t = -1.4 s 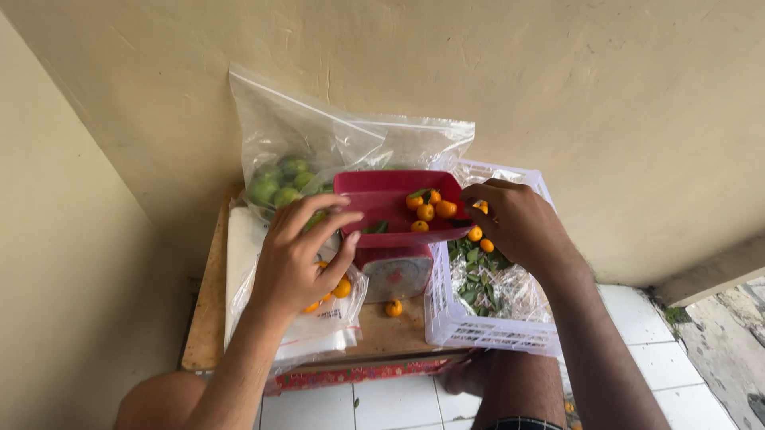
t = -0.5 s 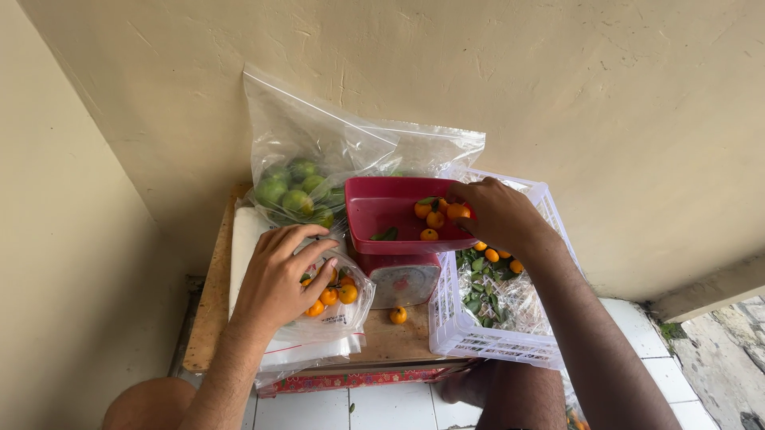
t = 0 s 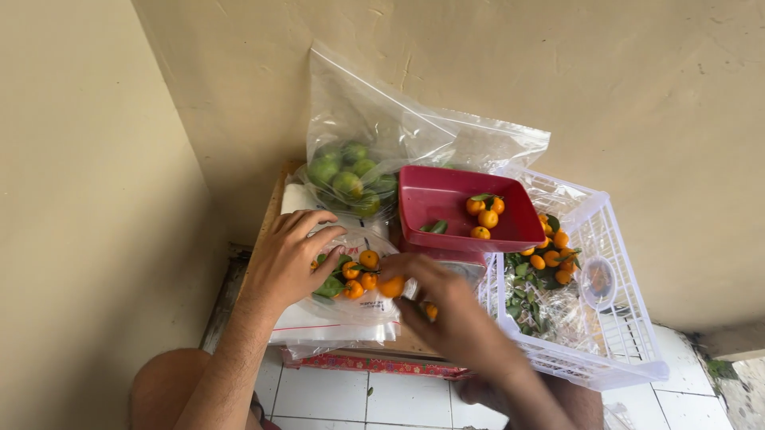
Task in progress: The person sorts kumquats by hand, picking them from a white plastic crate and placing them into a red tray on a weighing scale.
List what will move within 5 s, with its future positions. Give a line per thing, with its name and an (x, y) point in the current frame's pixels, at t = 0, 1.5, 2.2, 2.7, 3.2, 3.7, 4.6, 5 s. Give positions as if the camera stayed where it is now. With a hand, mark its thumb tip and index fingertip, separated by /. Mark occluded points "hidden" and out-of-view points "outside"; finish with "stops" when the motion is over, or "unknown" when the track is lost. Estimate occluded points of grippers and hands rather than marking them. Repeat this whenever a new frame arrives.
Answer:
orange kumquat: (488, 219) (488, 219) (483, 212) (475, 198) (358, 294) (348, 287) stops
left hand: (335, 248)/(341, 233) (329, 240)/(332, 231) (357, 238)/(355, 234) (346, 231)/(346, 230) (321, 235)/(323, 203) (310, 235)/(316, 228) (360, 251)/(359, 244) (354, 247)/(354, 244)
right hand: (403, 300)/(380, 281) (405, 265)/(386, 246) (477, 214)/(492, 196) (471, 204)/(476, 179) (348, 308)/(349, 285) (353, 270)/(341, 247) (493, 204)/(482, 187) (495, 200)/(492, 191)

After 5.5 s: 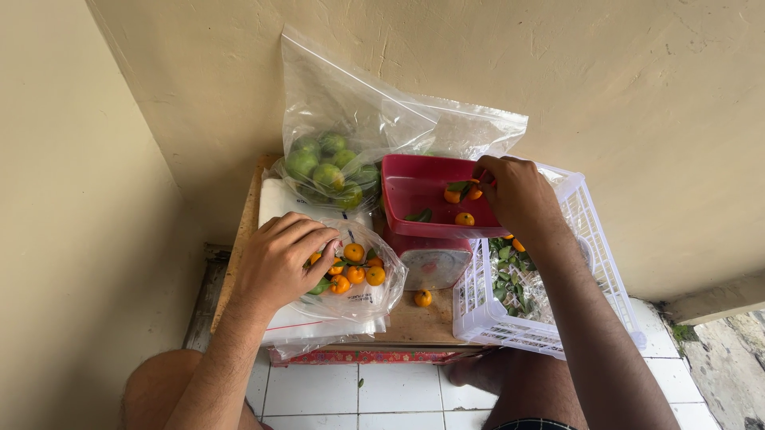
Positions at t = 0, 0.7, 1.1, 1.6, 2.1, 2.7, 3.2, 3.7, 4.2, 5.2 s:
orange kumquat with leaves: (473, 190) (370, 288) (331, 293) stops
orange kumquat: (452, 195) (452, 195) (452, 195) (452, 195) (460, 194) (440, 193) (367, 309) (341, 294) (342, 265) (342, 265)
left hand: (336, 239)/(336, 237) (310, 234)/(311, 186) (303, 231)/(308, 197) (321, 236)/(329, 219) (450, 188)/(452, 197) (438, 178)/(447, 187) (384, 297)/(384, 307) (399, 291)/(393, 290) (509, 248)/(521, 252) (482, 247)/(487, 243)
right hand: (486, 187)/(478, 176) (384, 285)/(369, 277) (351, 284)/(341, 278) (483, 254)/(476, 256) (536, 259)/(508, 270) (546, 264)/(515, 272) (536, 265)/(511, 272) (540, 269)/(517, 275) (586, 281)/(582, 280) (579, 277)/(569, 278)

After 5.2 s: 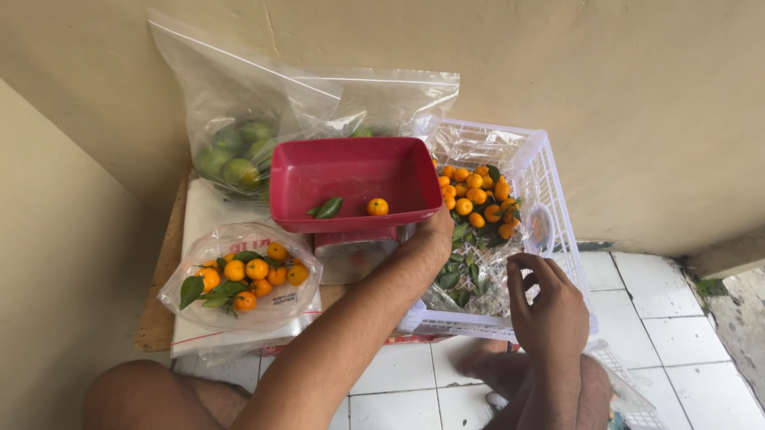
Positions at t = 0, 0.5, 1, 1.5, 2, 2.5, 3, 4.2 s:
orange kumquat: (378, 207) (378, 207) (378, 207) (378, 207) (381, 205) (328, 158) hidden (253, 239)
left hand: (434, 231)/(442, 225) (434, 240)/(462, 226) (426, 319)/(436, 293) (130, 302)/(121, 285) (165, 304)/(157, 288) (154, 304)/(159, 295) (150, 304)/(154, 299) (446, 244)/(448, 231)
right hand: (514, 265)/(507, 266) (511, 264)/(506, 264) (521, 253)/(514, 243) (346, 209)/(318, 218) (388, 197)/(358, 209) (311, 173)/(293, 155) (207, 275)/(193, 255) (554, 260)/(526, 269)

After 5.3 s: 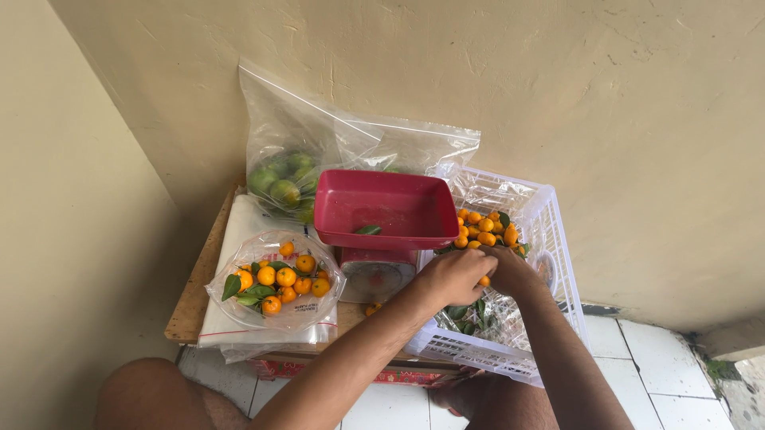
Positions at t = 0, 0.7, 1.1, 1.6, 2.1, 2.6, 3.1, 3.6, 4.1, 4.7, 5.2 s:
orange kumquat: (483, 281) (347, 199) (368, 206) stops
orange kumquat: hidden (481, 265) (486, 245) (449, 191) (394, 205) stops
left hand: (482, 287)/(487, 277) (352, 196)/(357, 181) (324, 219)/(331, 210) (336, 233)/(333, 194) (334, 234)/(334, 200) (330, 238)/(330, 206) (425, 301)/(438, 291) (480, 296)/(476, 290) (478, 286)/(480, 280) (468, 287)/(469, 277) (468, 289)/(469, 284)
right hand: (480, 267)/(474, 263) (479, 272)/(476, 263) (481, 260)/(479, 241) (443, 200)/(443, 177) (392, 206)/(383, 183) (505, 247)/(507, 244) (476, 283)/(475, 287) (491, 266)/(491, 255) (482, 260)/(471, 248) (438, 246)/(440, 201) (469, 229)/(465, 221)

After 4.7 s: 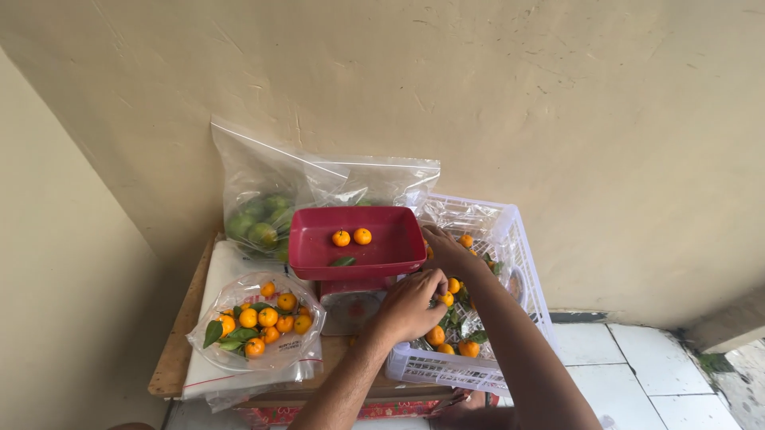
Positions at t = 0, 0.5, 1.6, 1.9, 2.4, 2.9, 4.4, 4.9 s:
orange kumquat: hidden hidden hidden hidden hidden (455, 319) (464, 310) (460, 293)
left hand: (439, 306)/(439, 297) (439, 308)/(439, 304) (443, 308)/(439, 303) (442, 315)/(447, 303) (436, 332)/(433, 316) (427, 334)/(426, 321) (313, 233)/(324, 222) (273, 279)/(279, 267)
right hand: (412, 270)/(410, 228) (440, 251)/(437, 244) (443, 271)/(428, 261) (459, 264)/(456, 238) (457, 286)/(449, 265) (452, 334)/(455, 311) (462, 322)/(458, 300) (459, 304)/(461, 288)

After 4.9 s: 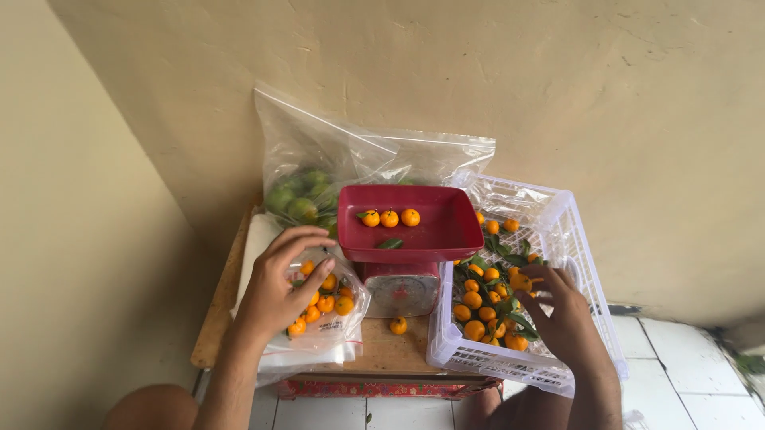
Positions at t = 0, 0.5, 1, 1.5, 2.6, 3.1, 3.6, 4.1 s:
orange kumquat: (520, 282) (436, 204) (424, 216) stops
orange kumquat with leaves: hidden hidden hidden hidden (513, 288) (499, 279) (451, 210) (440, 223)
left hand: (331, 261)/(335, 247) (349, 256)/(350, 237) (368, 257)/(372, 242) (437, 380)/(454, 345) (392, 350)/(409, 334) (333, 302)/(339, 270) (343, 302)/(345, 262) (343, 302)/(352, 272)
right hand: (518, 294)/(521, 277) (441, 203)/(433, 193) (494, 246)/(489, 235) (496, 301)/(485, 292) (512, 288)/(507, 278) (507, 283)/(508, 269) (453, 201)/(436, 168) (516, 265)/(515, 243)

